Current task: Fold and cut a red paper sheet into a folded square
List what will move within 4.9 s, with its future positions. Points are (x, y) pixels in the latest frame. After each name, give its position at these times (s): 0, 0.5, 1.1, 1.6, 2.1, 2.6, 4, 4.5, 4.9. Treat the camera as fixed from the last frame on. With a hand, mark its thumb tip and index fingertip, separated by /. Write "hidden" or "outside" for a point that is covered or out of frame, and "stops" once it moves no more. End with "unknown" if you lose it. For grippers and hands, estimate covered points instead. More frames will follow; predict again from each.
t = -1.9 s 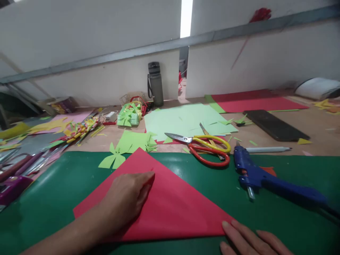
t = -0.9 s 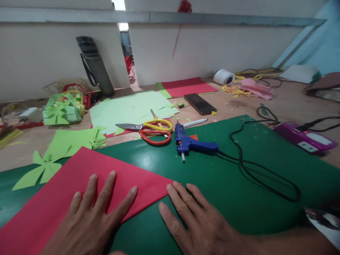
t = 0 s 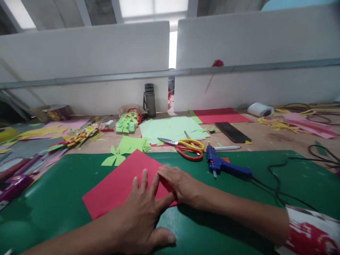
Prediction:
red paper sheet being folded: (134, 184) (139, 185) (144, 180) (142, 179) (143, 179) (144, 181) (145, 181) (146, 181) (150, 183)
left hand: (177, 243)/(179, 191) (127, 253)/(133, 198) (178, 247)/(178, 192) (170, 206)/(172, 184) (158, 202)/(162, 179) (195, 233)/(179, 183) unknown
right hand: (166, 189)/(156, 175) (166, 188)/(157, 175) (176, 184)/(166, 172) (166, 179)/(158, 166) (155, 164)/(151, 155) (183, 190)/(170, 175) (178, 204)/(185, 202) (207, 199)/(215, 200) (222, 196)/(231, 199)

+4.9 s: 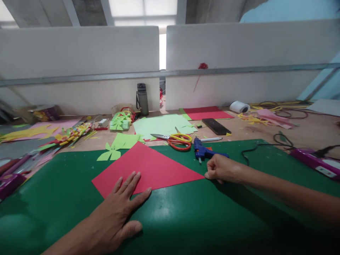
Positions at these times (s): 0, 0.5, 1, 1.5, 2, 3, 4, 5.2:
red paper sheet being folded: (144, 170) (141, 169) (142, 169) (141, 169) (140, 168) (134, 164) (181, 184) (161, 185)
left hand: (141, 228)/(150, 191) (151, 219)/(155, 187) (170, 226)/(172, 182) (121, 246)/(124, 195) (113, 198)/(116, 198) (112, 180)/(128, 187) (145, 205)/(159, 199) (125, 151)/(127, 160)
right hand: (206, 176)/(213, 178) (181, 175)/(186, 178) (181, 173)/(186, 175) (180, 172)/(186, 176) (178, 169)/(179, 170) (184, 178)/(174, 180) (179, 151)/(177, 131) (175, 179)/(170, 174)

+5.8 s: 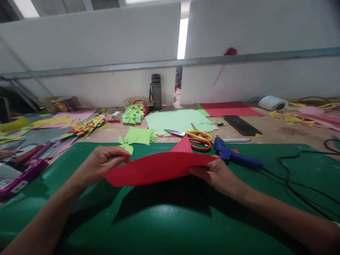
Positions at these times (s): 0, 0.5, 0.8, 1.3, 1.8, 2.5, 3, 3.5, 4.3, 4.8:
red paper sheet being folded: (165, 167) (172, 176) (168, 198) (170, 188) (169, 171) (167, 164) (166, 162) stops
left hand: (127, 160)/(131, 162) (139, 191)/(149, 187) (134, 208)/(148, 195) (137, 205)/(150, 192) (138, 190)/(135, 195) (141, 177)/(129, 187) (140, 172)/(126, 182) (142, 177)/(128, 184) unknown
right hand: (188, 169)/(181, 169) (190, 184)/(184, 181) (197, 192)/(187, 196) (198, 195)/(192, 190) (192, 182)/(198, 187) (188, 170)/(187, 172) (185, 161)/(193, 171) (186, 162)/(196, 172) stops

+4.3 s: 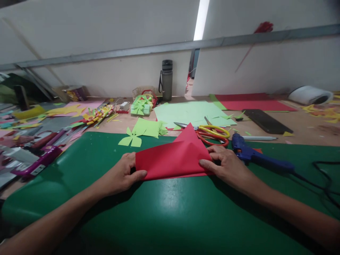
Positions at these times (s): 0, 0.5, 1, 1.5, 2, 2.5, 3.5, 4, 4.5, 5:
right hand: (199, 159)/(209, 170) (198, 159)/(212, 170) (199, 160)/(212, 171) (206, 162)/(217, 174) (208, 163)/(221, 175) (205, 163)/(220, 174) (207, 166)/(217, 174) (207, 165)/(217, 174) (206, 167)/(216, 174) (205, 165)/(214, 172)

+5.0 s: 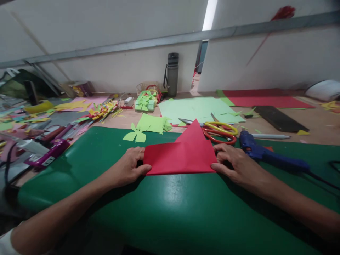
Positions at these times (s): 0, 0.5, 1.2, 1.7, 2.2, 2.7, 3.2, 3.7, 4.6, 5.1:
left hand: (152, 165)/(152, 168) (148, 164)/(146, 137) (148, 172)/(182, 173) (151, 175)/(182, 175) (128, 174)/(160, 175) (116, 175)/(141, 176) (185, 216)/(191, 174) (177, 205)/(186, 177) (173, 199)/(185, 179) (193, 195)/(193, 178)
right hand: (210, 162)/(219, 169) (214, 159)/(213, 141) (209, 175)/(184, 170) (208, 174)/(183, 171) (231, 178)/(207, 173) (253, 180)/(222, 172) (187, 174)/(196, 177) (190, 173)/(200, 176) (232, 168)/(231, 174) (210, 166)/(207, 168)

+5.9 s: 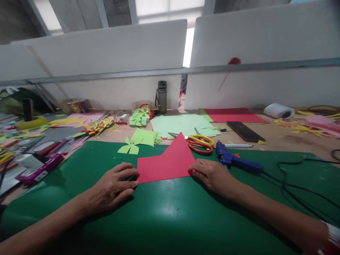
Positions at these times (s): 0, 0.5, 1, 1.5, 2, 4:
red paper sheet being folded: (170, 162) (170, 161) (168, 163) (165, 162) (152, 170) (166, 179)
slim craft knife: (199, 134) (199, 134) (199, 134) (202, 140) (203, 128) (198, 161)
scissors with yellow and red handles: (194, 141) (194, 141) (194, 141) (184, 141) stops
left hand: (133, 190)/(138, 190) (185, 199)/(189, 175) (190, 199)/(196, 177) (187, 198)/(192, 174) (174, 206)/(179, 181) (171, 175)/(166, 170)
right hand: (192, 171)/(191, 174) (193, 168)/(194, 171) (208, 136)/(209, 132) (202, 134)/(204, 132) (199, 130)/(201, 126) (209, 164)/(204, 164)

